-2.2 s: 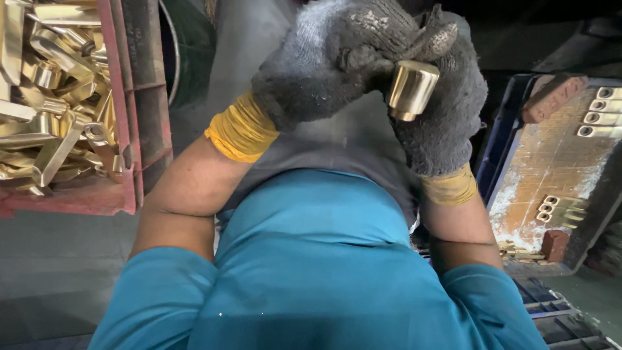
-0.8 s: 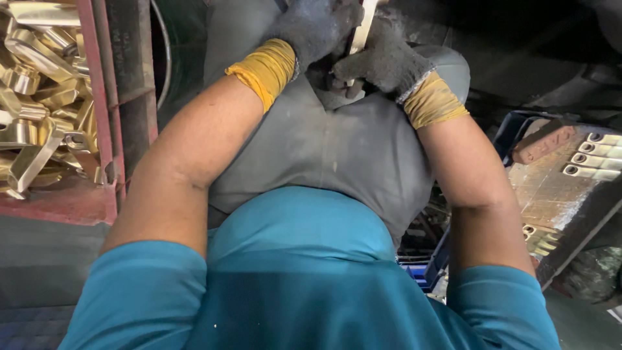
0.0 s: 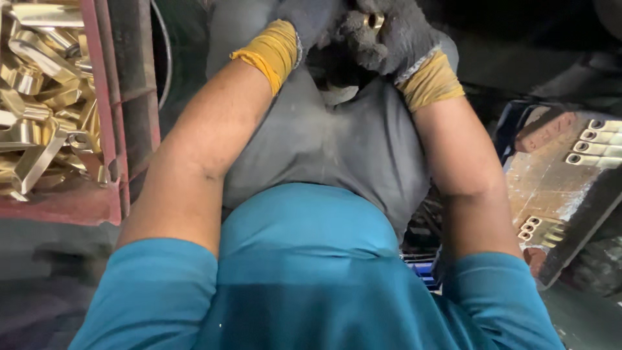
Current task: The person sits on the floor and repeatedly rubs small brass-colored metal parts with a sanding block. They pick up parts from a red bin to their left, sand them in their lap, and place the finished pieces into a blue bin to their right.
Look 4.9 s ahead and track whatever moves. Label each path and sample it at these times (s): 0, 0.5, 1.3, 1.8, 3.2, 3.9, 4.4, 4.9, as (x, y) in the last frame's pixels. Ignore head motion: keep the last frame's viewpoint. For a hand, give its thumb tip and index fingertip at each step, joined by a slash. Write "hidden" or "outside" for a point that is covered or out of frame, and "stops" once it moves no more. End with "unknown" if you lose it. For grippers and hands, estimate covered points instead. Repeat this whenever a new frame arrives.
brass lever handle: (373, 19) (501, 88) (489, 122) (385, 109) hidden (352, 5) (369, 8) hidden
brown polishing compound bar: (544, 131) (544, 131) (544, 131) (544, 131) (374, 53) (572, 114) (557, 132) (557, 132)
left hand: (350, 25)/(349, 19) (296, 37)/(294, 38) (370, 93)/(378, 70) (379, 80)/(380, 56) (306, 10)/(306, 16) (290, 17)/(293, 21) (294, 16)/(298, 20) (295, 9)/(299, 12)
right hand: (373, 2)/(371, 14) (429, 106)/(438, 91) (418, 115)/(425, 96) (424, 103)/(476, 60) (374, 14)/(377, 12) (550, 99)/(616, 104) (350, 32)/(348, 27) unknown

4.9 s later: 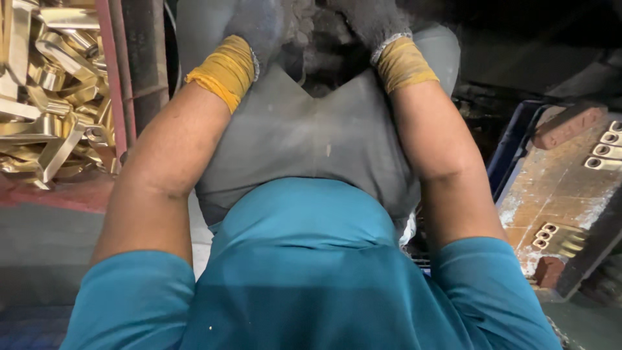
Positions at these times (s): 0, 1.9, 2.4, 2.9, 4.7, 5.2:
left hand: (285, 12)/(290, 14) (288, 43)/(302, 19) (300, 14)/(309, 7) (300, 39)/(306, 18) (325, 21)/(317, 13) (325, 17)/(320, 11)

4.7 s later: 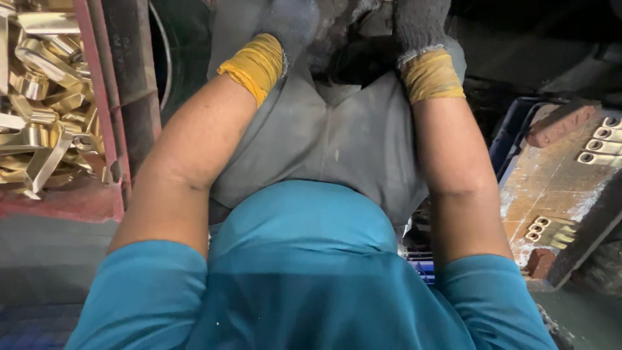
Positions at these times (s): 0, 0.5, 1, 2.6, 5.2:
brass lever handle: hidden outside (387, 3) outside (376, 32)
left hand: (338, 18)/(331, 9) (338, 13)/(334, 7) (356, 5)/(357, 2) outside (338, 50)/(335, 39)

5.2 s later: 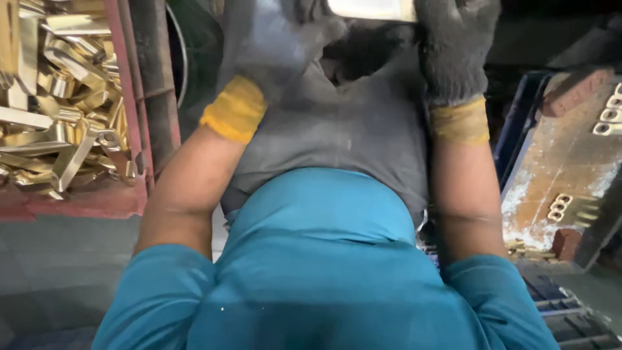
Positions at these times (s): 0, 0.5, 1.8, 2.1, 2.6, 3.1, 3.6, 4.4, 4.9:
brass lever handle: (372, 8) (404, 50) outside outside outside outside outside (350, 3) outside
left hand: (337, 28)/(334, 17) (359, 90)/(336, 27) outside outside outside outside outside (340, 2)/(339, 5) outside

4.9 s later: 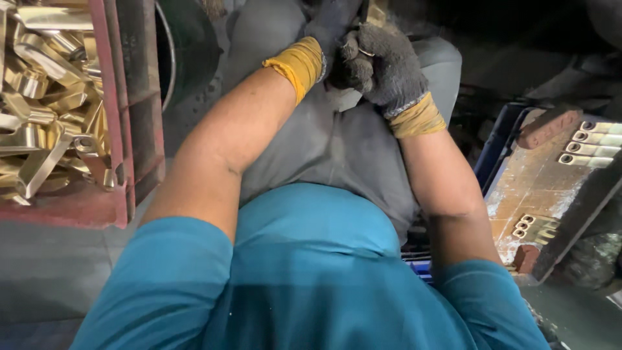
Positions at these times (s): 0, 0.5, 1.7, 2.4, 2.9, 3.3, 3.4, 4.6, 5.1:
brass lever handle: (375, 14) (373, 5) (379, 19) (349, 41) (356, 25) (367, 7) (365, 9) (363, 3) (359, 13)
left hand: (369, 6)/(372, 21) outside/(371, 15) outside/(377, 6) outside/(388, 6) outside/(372, 14) (343, 1)/(361, 16) (343, 1)/(361, 16) (348, 6)/(359, 20) (344, 12)/(354, 24)
right hand: (367, 34)/(354, 51) (354, 37)/(352, 40) (380, 8)/(373, 15) (326, 86)/(328, 55) (336, 61)/(334, 45) (359, 25)/(352, 27) (362, 23)/(352, 28) (366, 15)/(361, 18) (340, 49)/(350, 49)

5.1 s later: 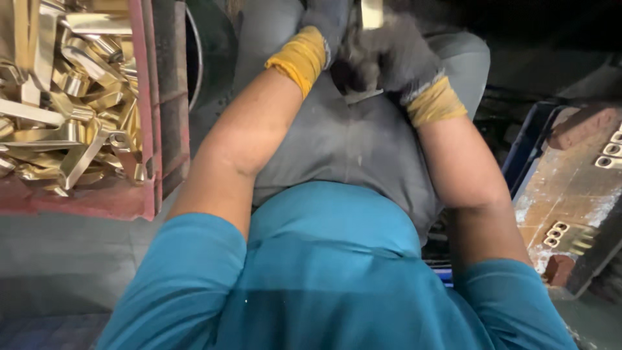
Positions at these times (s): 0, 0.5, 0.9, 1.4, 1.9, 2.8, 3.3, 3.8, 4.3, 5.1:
brass lever handle: (371, 13) (369, 30) (369, 31) (379, 16) (375, 30) (377, 29) (368, 11) (359, 27) (358, 29) (382, 12)
left hand: (356, 12)/(366, 24) (356, 19)/(364, 29) (357, 24)/(364, 32) (359, 27)/(365, 34) (363, 29)/(367, 34) (371, 35)/(373, 36) (368, 31)/(369, 29) (371, 29)/(370, 25) (362, 37)/(360, 30) (355, 37)/(353, 27)
right hand: (352, 51)/(362, 51) (350, 73)/(345, 51) (349, 72)/(346, 47) (368, 31)/(359, 29) (352, 54)/(362, 34) (354, 54)/(360, 29) (360, 36)/(358, 41) (344, 70)/(337, 51) (343, 69)/(333, 52) (370, 39)/(366, 45)

